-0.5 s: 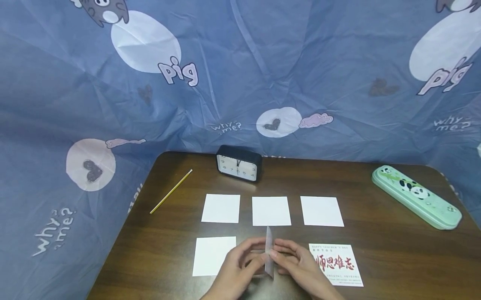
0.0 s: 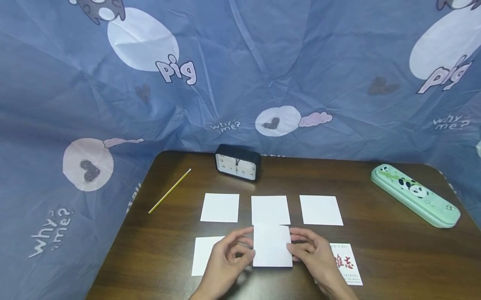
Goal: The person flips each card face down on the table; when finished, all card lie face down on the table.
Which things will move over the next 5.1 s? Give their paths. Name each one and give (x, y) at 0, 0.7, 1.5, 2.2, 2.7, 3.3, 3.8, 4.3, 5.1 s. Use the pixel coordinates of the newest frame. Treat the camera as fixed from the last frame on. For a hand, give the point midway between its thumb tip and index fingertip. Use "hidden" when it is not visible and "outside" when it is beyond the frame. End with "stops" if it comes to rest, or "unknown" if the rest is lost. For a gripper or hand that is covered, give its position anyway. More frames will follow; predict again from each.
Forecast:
white paper card: (272, 246) (271, 253) stops
left hand: (252, 236) (248, 247) (250, 250) (268, 250) (301, 254) (312, 250) (314, 251) (317, 255) (324, 251)
right hand: (283, 233) (286, 241) (286, 243) (316, 237) (343, 242) (351, 249) (346, 250) (351, 245) (331, 245)

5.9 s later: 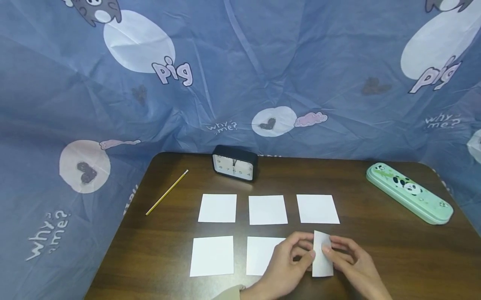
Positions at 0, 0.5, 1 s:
left hand: (310, 239) (301, 236) (299, 239)
right hand: (320, 237) (333, 238) (337, 240)

